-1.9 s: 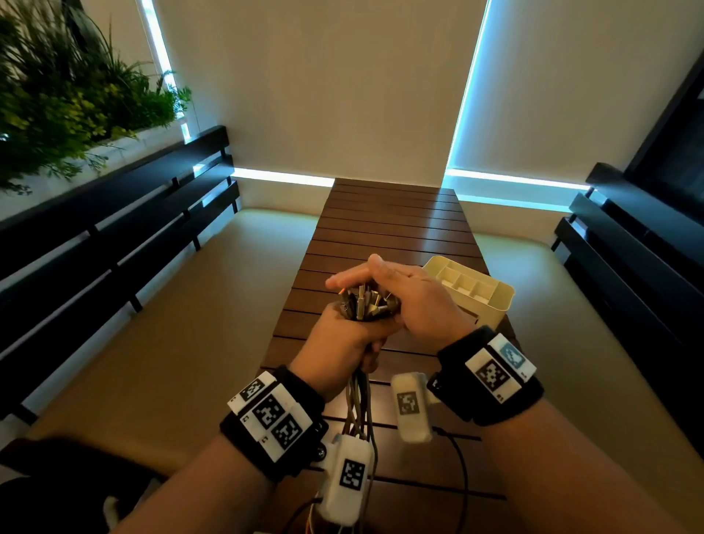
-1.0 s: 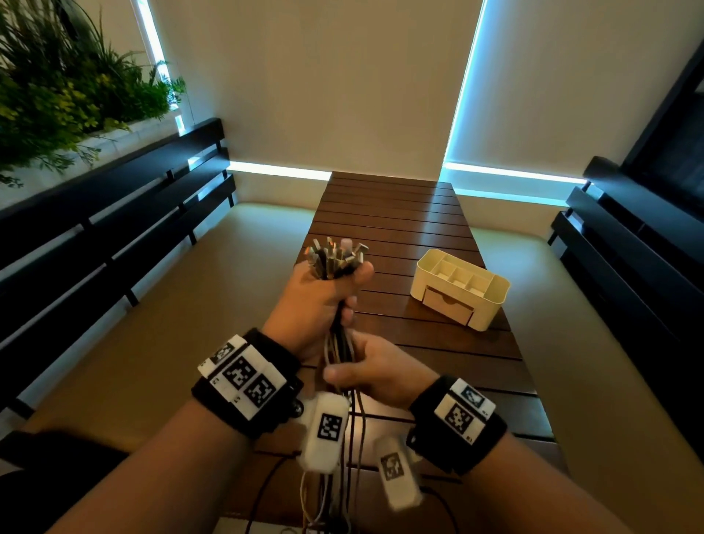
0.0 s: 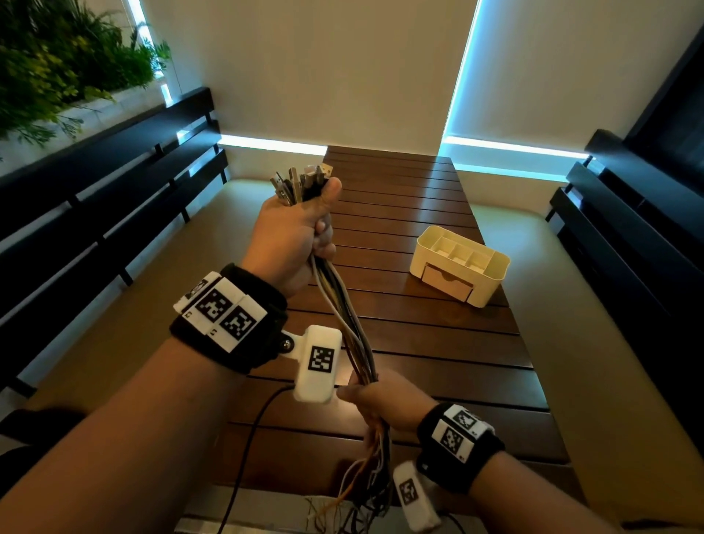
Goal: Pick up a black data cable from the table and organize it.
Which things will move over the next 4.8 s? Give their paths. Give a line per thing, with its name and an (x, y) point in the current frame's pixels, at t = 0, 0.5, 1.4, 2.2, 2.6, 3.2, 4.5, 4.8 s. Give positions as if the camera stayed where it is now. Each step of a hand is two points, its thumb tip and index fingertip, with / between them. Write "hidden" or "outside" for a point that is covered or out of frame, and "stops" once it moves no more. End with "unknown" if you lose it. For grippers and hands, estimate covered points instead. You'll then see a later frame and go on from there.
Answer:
bundle of black, white and orange data cables: (356, 341) (354, 346) (332, 375) (342, 371) (349, 365) (363, 336) (361, 369) (363, 366)
left hand: (335, 184)/(326, 203) (335, 184)/(325, 203) (323, 194)/(312, 211) (358, 262)/(347, 273) (359, 242)/(351, 251) (330, 234)/(327, 242) (400, 319)/(392, 299) (405, 321)/(391, 298)
right hand: (335, 393)/(350, 406) (336, 385)/(340, 400) (308, 461)/(333, 497) (335, 406)/(321, 372) (316, 343)/(321, 349) (340, 352)/(346, 355) (402, 241)/(366, 238) (389, 248)/(368, 245)

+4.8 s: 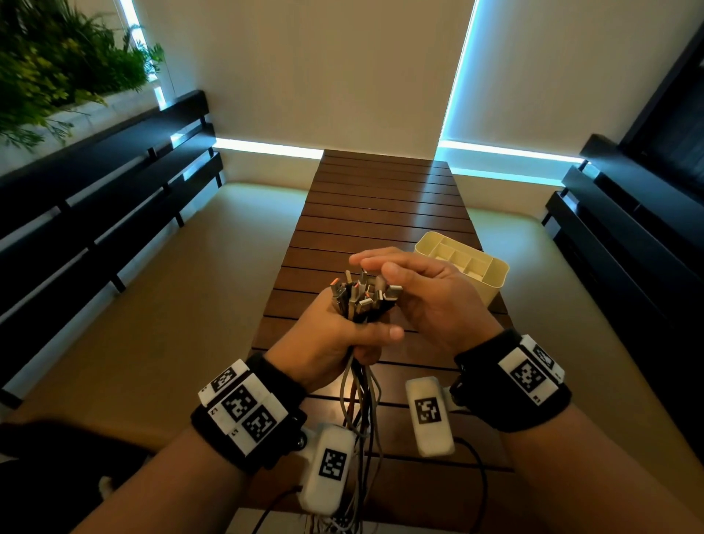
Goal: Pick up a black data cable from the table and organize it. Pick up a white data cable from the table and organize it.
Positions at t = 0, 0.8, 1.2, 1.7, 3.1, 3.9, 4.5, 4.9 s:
bundle of black, white and orange data cables: (361, 388) (356, 378) (356, 371) (350, 374) (388, 363) (395, 359) (373, 309) (377, 305)
left hand: (405, 339)/(390, 315) (392, 322)/(392, 297) (388, 313)/(387, 298) (380, 312)/(385, 297) (319, 270)/(304, 273) (377, 322)/(384, 311) (333, 283)/(328, 258) (355, 295)/(358, 292)
right hand: (388, 263)/(366, 260) (395, 252)/(370, 244) (369, 280)/(369, 276) (375, 257)/(360, 258) (359, 310)/(353, 309) (365, 300)/(376, 291) (352, 313)/(355, 320) (367, 283)/(342, 295)

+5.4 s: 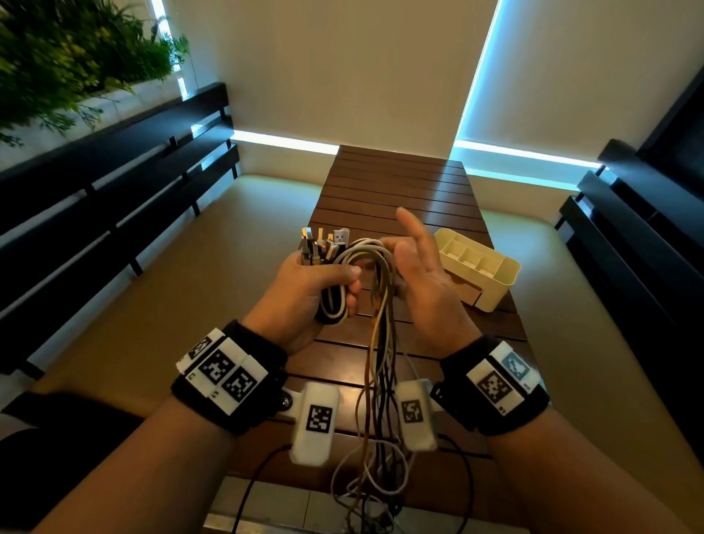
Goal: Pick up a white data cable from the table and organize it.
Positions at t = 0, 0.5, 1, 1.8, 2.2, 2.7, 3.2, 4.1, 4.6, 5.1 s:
bundle of black, white and orange data cables: (383, 303) (372, 307) (374, 306) (350, 296) (346, 296) (330, 294) (371, 309) (369, 309) (357, 278) (333, 256)
left hand: (356, 270)/(363, 268) (371, 278)/(378, 255) (381, 288)/(387, 260) (372, 263)/(370, 243) (364, 252)/(360, 236) (307, 223)/(305, 217) (357, 265)/(359, 265) (379, 293)/(387, 266) (352, 244)/(347, 253) (321, 218)/(316, 226)
right hand: (399, 240)/(393, 215) (382, 253)/(361, 246) (382, 241)/(355, 236) (346, 301)/(333, 292) (342, 339)/(340, 337) (348, 335)/(354, 337) (382, 262)/(380, 256) (369, 257)/(372, 249) (379, 285)/(388, 269) (403, 331)/(403, 330)

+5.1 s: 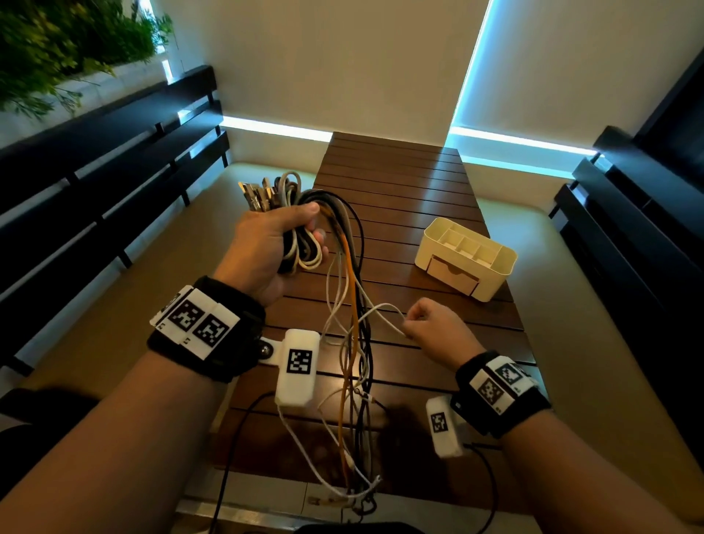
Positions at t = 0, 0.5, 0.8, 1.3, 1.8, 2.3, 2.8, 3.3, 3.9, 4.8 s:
bundle of black, white and orange data cables: (330, 248) (332, 248) (334, 252) (340, 253) (334, 255) (300, 230) (334, 243) (306, 235) (327, 272) (349, 289)
left hand: (317, 208)/(313, 217) (318, 211)/(314, 223) (327, 210)/(325, 223) (335, 213)/(334, 230) (337, 216)/(338, 229) (287, 187)/(286, 201) (351, 202)/(346, 220) (308, 205)/(300, 213) (346, 260)/(343, 258) (363, 269)/(370, 255)
right hand: (402, 324)/(402, 322) (411, 307)/(399, 313) (386, 296)/(374, 296) (372, 279)/(363, 272) (345, 291)/(357, 308) (420, 329)/(421, 327) (346, 251)/(370, 203) (344, 272)/(351, 277) (360, 261)/(374, 215) (386, 230)/(350, 253)

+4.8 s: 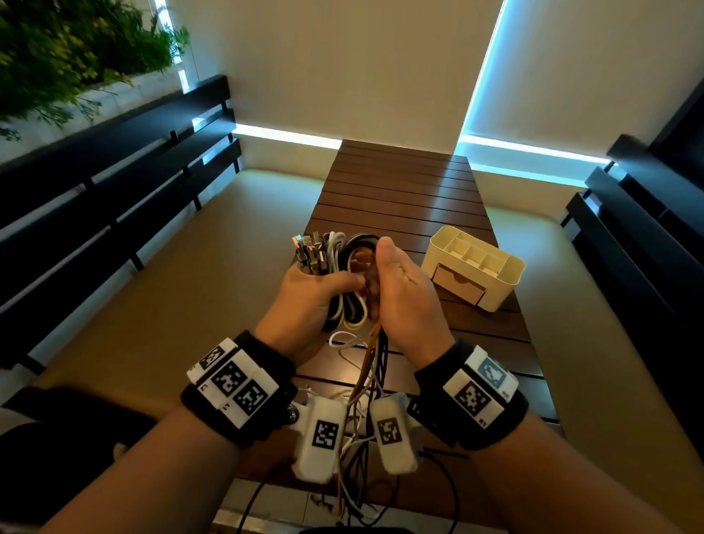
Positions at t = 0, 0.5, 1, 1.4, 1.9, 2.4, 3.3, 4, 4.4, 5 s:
bundle of black, white and orange data cables: (348, 297) (352, 297) (349, 294) (320, 271) (317, 274) (310, 270) (344, 320) (347, 316) (320, 275) (319, 287)
left hand: (362, 277)/(370, 263) (363, 277)/(371, 259) (366, 274)/(376, 252) (329, 245)/(333, 246) (330, 237)/(325, 249) (322, 232)/(323, 241) (357, 311)/(363, 294) (377, 319)/(380, 295) (335, 258)/(341, 265) (335, 272)/(339, 276)
right hand: (385, 239)/(350, 261) (370, 243)/(339, 264) (359, 234)/(355, 211) (323, 347)/(321, 343) (343, 334)/(368, 324) (323, 360)/(321, 357) (367, 281)/(373, 277) (364, 284)/(368, 278) (352, 311)/(361, 311) (355, 306)/(371, 238)

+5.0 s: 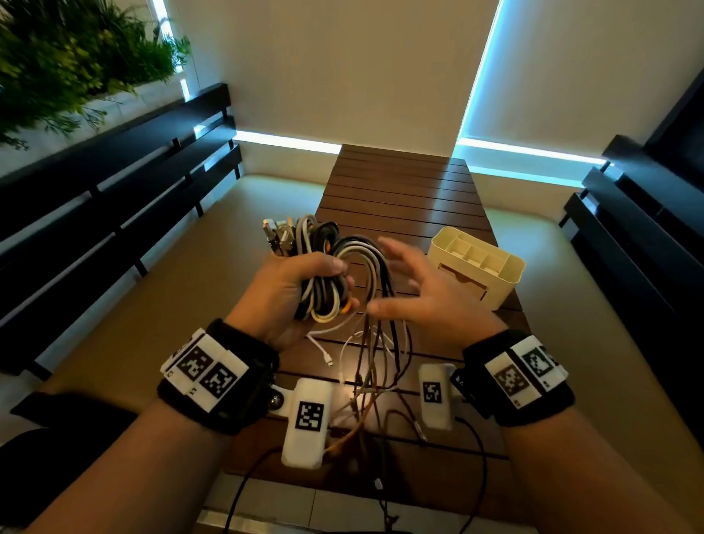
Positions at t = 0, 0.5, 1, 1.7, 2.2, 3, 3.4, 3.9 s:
bundle of black, white and orange data cables: (330, 284) (319, 282) (341, 300) (354, 300) (358, 302) (348, 307) (342, 286) (328, 267)
left hand: (345, 269)/(349, 274) (332, 267)/(334, 275) (356, 298)/(367, 291) (368, 293)/(372, 271) (378, 301)/(383, 270) (376, 298)/(378, 275) (363, 277)/(368, 273) (353, 250)/(360, 254)
right hand: (364, 303)/(377, 237) (357, 284)/(361, 292) (392, 250)/(369, 273) (381, 253)/(349, 261) (367, 255)/(336, 268) (365, 253)/(354, 232) (337, 311)/(345, 252) (352, 338)/(365, 342)

